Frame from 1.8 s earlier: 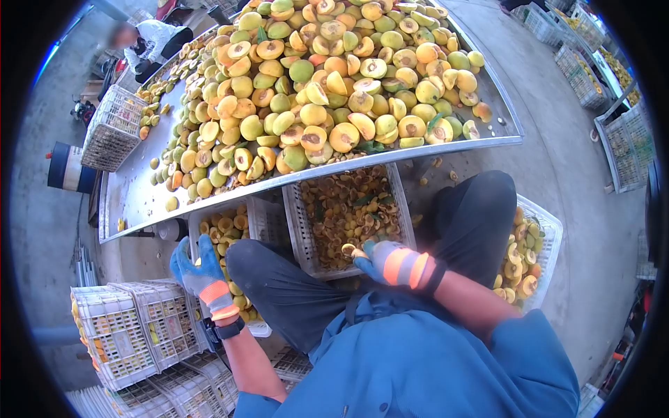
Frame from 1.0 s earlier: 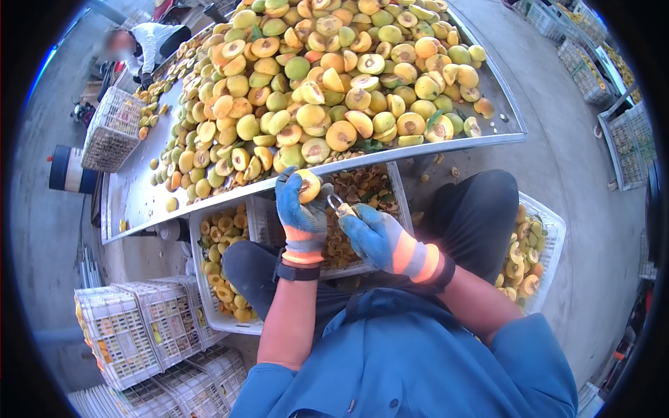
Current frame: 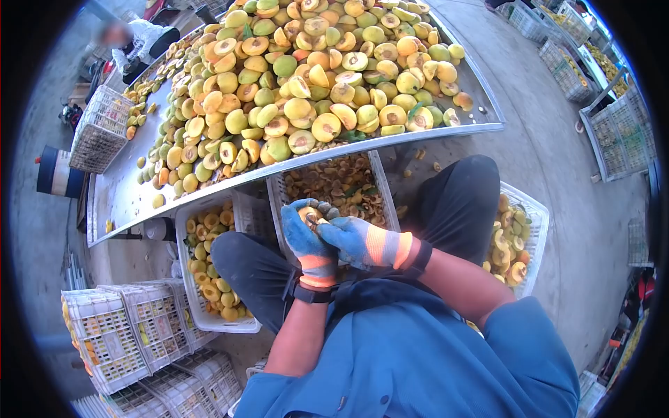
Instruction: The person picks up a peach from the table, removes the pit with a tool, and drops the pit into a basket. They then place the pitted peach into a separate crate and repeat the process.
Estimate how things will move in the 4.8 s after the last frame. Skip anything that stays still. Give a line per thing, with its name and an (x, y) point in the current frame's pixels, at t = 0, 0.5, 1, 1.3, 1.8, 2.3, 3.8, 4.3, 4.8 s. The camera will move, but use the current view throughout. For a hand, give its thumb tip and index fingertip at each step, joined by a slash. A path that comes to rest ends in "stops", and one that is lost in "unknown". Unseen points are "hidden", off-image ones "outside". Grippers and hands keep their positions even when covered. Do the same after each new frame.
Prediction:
pitting tool with metal loop: (321, 223) (321, 224) (322, 240) (313, 245) (341, 236) (348, 198) (327, 226) (324, 229) (324, 242)
orange-yellow peach half: (309, 217) (312, 215) (318, 225) (267, 229) hidden hidden hidden hidden hidden
pale green peach half: (301, 142) (301, 142) (301, 142) (301, 142) (301, 142) (301, 138) (309, 225) (311, 224) (311, 240)
left hand: (284, 207)/(311, 203) (294, 205)/(315, 205) (297, 204)/(319, 210) (275, 219)/(271, 209) (283, 148)/(270, 143) (306, 138)/(294, 134) (298, 216)/(304, 200) (299, 222)/(306, 207) (300, 229)/(314, 219)
right hand: (325, 237)/(319, 243) (323, 241)/(318, 242) (324, 236)/(333, 258) (320, 248)/(329, 271) (344, 245)/(340, 243) (349, 211)/(345, 210) (329, 225)/(328, 253) (321, 234)/(316, 242) (321, 240)/(335, 269)

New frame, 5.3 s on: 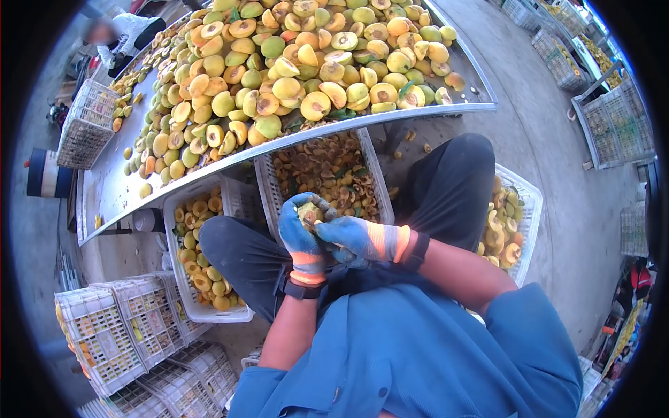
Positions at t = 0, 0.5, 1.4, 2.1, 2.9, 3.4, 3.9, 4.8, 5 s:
pitting tool with metal loop: (318, 225) (320, 227) (329, 229) (332, 220) (324, 189) (308, 180) (317, 198) (314, 205) (317, 209)
pale green peach half: (308, 215) (317, 216) (325, 216) hidden hidden hidden hidden hidden hidden
yellow peach half: (256, 135) (256, 135) (256, 135) (232, 122) (243, 123) (286, 174) (300, 192) (302, 197) (304, 201)
left hand: (300, 202)/(314, 199) (299, 204)/(318, 205) (302, 198)/(322, 204) (234, 122)/(218, 112) (238, 129)/(235, 116) (263, 178)/(272, 162) (285, 189)/(293, 173) (282, 193)/(297, 180) (281, 192)/(300, 183)
right hand: (316, 229)/(321, 247) (324, 231)/(332, 250) (327, 237)/(329, 247) (331, 225)/(342, 228) (326, 202)/(324, 208) (309, 188)/(306, 194) (323, 215)/(312, 207) (317, 217)/(313, 217) (315, 216)/(315, 231)

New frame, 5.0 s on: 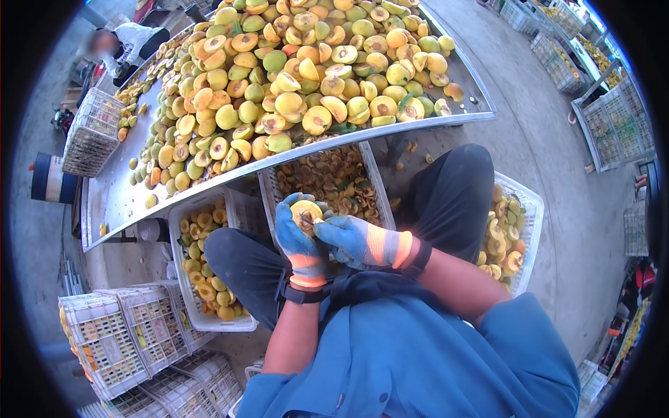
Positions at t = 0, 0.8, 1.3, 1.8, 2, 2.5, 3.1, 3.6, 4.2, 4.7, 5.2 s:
pitting tool with metal loop: (318, 223) (331, 235) (319, 238) (322, 220) (335, 216) (306, 179) (310, 209) (322, 232) (336, 225) (344, 227) (337, 219)
yellow peach half: (305, 215) (323, 214) (277, 214) hidden hidden hidden hidden hidden hidden hidden hidden
orange-yellow peach half: (273, 123) (273, 123) (273, 123) (273, 123) (273, 122) (278, 169) (295, 202) (312, 215) (202, 236) hidden hidden
left hand: (283, 206)/(301, 198) (297, 200)/(320, 196) (252, 197)/(272, 193) (217, 172)/(210, 165) (277, 128)/(259, 128) (281, 178)/(273, 151) (279, 197)/(294, 180) (283, 193)/(313, 200) (207, 225)/(195, 217) (290, 146)/(282, 127) (288, 140)/(272, 125)
right hand: (316, 229)/(317, 244) (333, 228)/(343, 249) (325, 231)/(338, 256) (322, 229)/(325, 232) (338, 233)/(331, 222) (311, 193)/(307, 196) (312, 226)/(302, 219) (320, 225)/(329, 252) (334, 235)/(345, 234) (342, 230)/(355, 231) (335, 226)/(341, 226)

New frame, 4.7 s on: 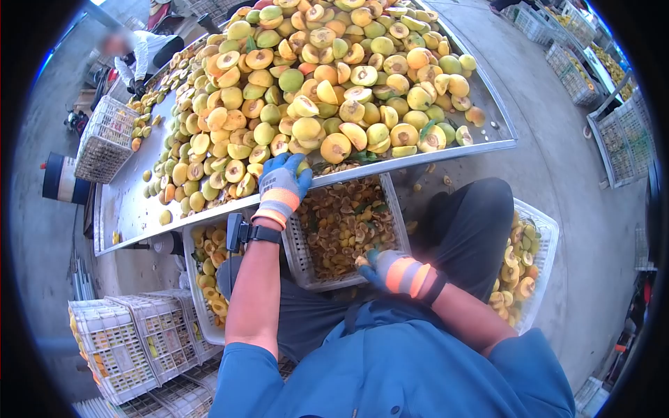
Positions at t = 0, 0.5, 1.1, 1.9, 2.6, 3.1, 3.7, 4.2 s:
pitting tool with metal loop: (362, 261) (355, 256) (344, 238) (359, 199) (347, 252) (341, 267) (346, 276) (360, 272)
green-skinned peach half: (300, 165) (300, 166) (301, 168) (338, 207) (323, 263) (326, 265) (337, 265) (346, 255)
left hand: (308, 176)/(300, 155) (306, 171)/(289, 153) (298, 169)/(285, 162) (342, 221)/(332, 205) (348, 259)/(322, 243) (309, 254)/(323, 248) (306, 251)/(334, 250) (341, 241)/(347, 239)
right hand: (360, 265)/(372, 264) (353, 265)/(358, 262) (344, 253)/(342, 254) (350, 215)/(343, 213) (349, 267)/(346, 264) (342, 281)/(341, 280) (348, 278)/(352, 296) (367, 261)/(373, 286)

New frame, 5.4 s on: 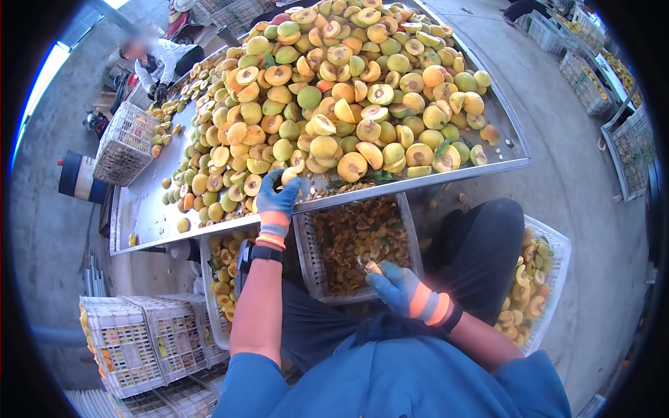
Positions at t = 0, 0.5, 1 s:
pitting tool with metal loop: (371, 268) (341, 262) (351, 279)
yellow peach half: (290, 177) (317, 258) (333, 276)
left hand: (294, 178)/(285, 172) (296, 259)/(312, 231) (310, 268)/(325, 252)
right hand: (373, 280)/(370, 280) (344, 274)/(346, 279) (351, 292)/(345, 285)

